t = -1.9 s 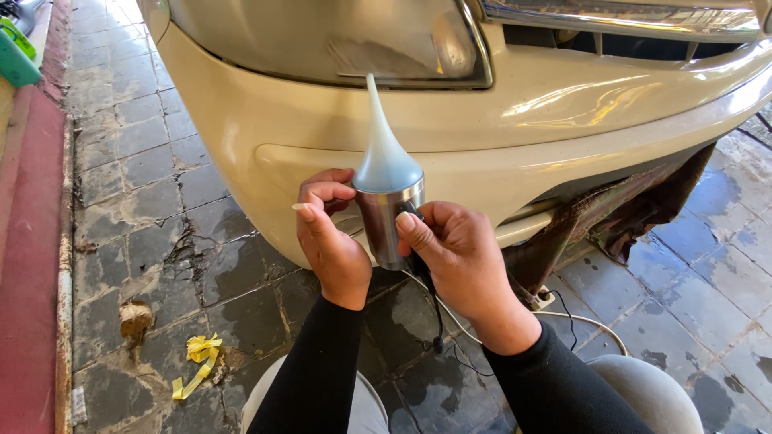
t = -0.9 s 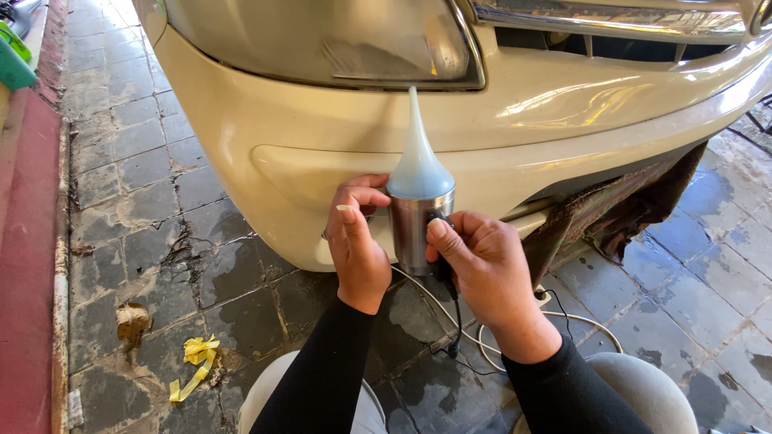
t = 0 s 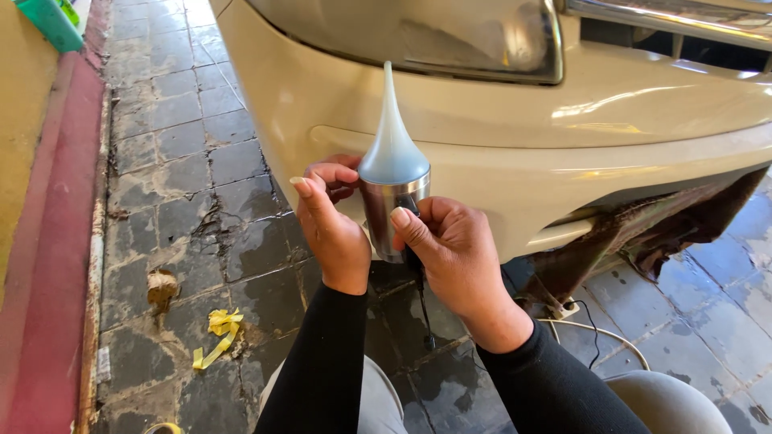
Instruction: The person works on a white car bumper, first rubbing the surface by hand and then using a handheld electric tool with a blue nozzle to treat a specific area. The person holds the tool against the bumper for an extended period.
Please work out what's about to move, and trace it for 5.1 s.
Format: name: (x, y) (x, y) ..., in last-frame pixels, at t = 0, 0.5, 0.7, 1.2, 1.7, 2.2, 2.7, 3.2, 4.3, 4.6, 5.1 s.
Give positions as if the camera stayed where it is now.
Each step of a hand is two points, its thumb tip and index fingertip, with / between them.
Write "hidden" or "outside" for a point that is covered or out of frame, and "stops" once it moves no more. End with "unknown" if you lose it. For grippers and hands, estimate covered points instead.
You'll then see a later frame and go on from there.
steel electric mug with blue funnel nozzle: (394, 189) (365, 187) (368, 189) (393, 190) (395, 192) (383, 180) (386, 172) (423, 165) (540, 115) (537, 94) (528, 66)
left hand: (297, 176)/(358, 183) (262, 178)/(328, 180) (263, 177)/(331, 179) (290, 176)/(354, 181) (293, 177)/(358, 183) (274, 180)/(344, 181) (281, 187)/(351, 183) (316, 202)/(376, 194) (458, 244)/(494, 211) (465, 245)/(503, 203) (461, 243)/(500, 194)
right hand: (396, 208)/(399, 246) (366, 204)/(371, 239) (371, 202)/(374, 239) (399, 205)/(399, 240) (398, 206)/(401, 243) (383, 199)/(388, 237) (391, 189)/(392, 225) (436, 184)/(433, 217) (604, 115)/(586, 154) (608, 77)/(593, 123) (601, 29)/(586, 79)

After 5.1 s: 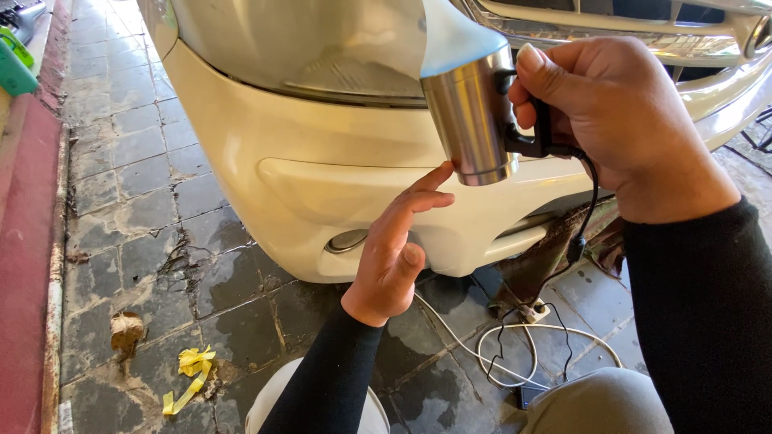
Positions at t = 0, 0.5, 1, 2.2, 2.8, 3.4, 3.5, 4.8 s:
steel electric mug with blue funnel nozzle: (467, 88) (448, 89) (453, 105) (457, 129) (474, 145) (479, 149) (482, 150) (491, 179)
left hand: (420, 248)/(455, 202) (401, 239)/(440, 190) (402, 241)/(441, 188) (398, 223)/(411, 205) (412, 215)/(423, 204) (412, 213)/(422, 202) (413, 213)/(423, 203) (420, 215)/(428, 205)
right hand: (523, 55)/(516, 97) (500, 61)/(497, 103) (504, 88)/(497, 124) (499, 131)/(493, 168) (516, 136)/(507, 180) (520, 145)/(510, 185) (525, 146)/(513, 185) (529, 179)/(518, 214)

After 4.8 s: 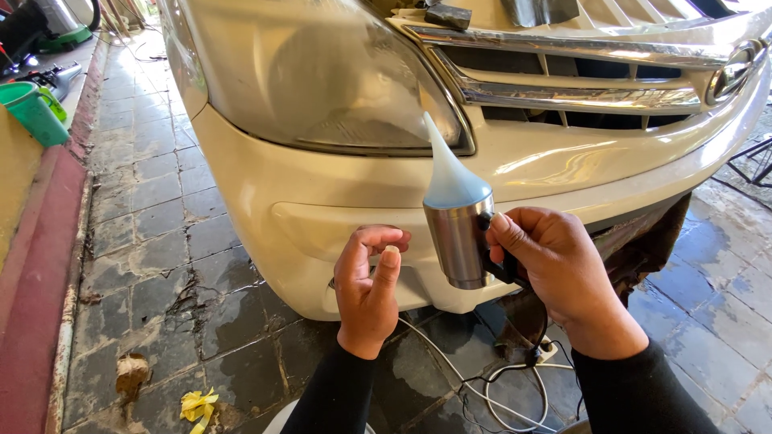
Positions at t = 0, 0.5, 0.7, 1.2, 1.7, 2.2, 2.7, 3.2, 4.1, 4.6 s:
steel electric mug with blue funnel nozzle: (458, 211) (434, 220) (424, 220) (401, 220) (389, 215) (407, 212) (433, 207) (427, 208) (427, 217) (437, 210)
left hand: (393, 248)/(403, 238) (385, 246)/(394, 236) (375, 244)/(386, 233) (344, 240)/(365, 228) (329, 237)/(353, 225) (337, 237)/(363, 227) (356, 240)/(382, 227) stops
right hand: (491, 210)/(486, 242) (465, 216)/(464, 250) (456, 217)/(457, 249) (431, 216)/(432, 249) (419, 212)/(419, 244) (438, 209)/(435, 243) (468, 206)/(463, 239) (459, 204)/(456, 237) (460, 213)/(459, 244) (471, 209)/(467, 240)

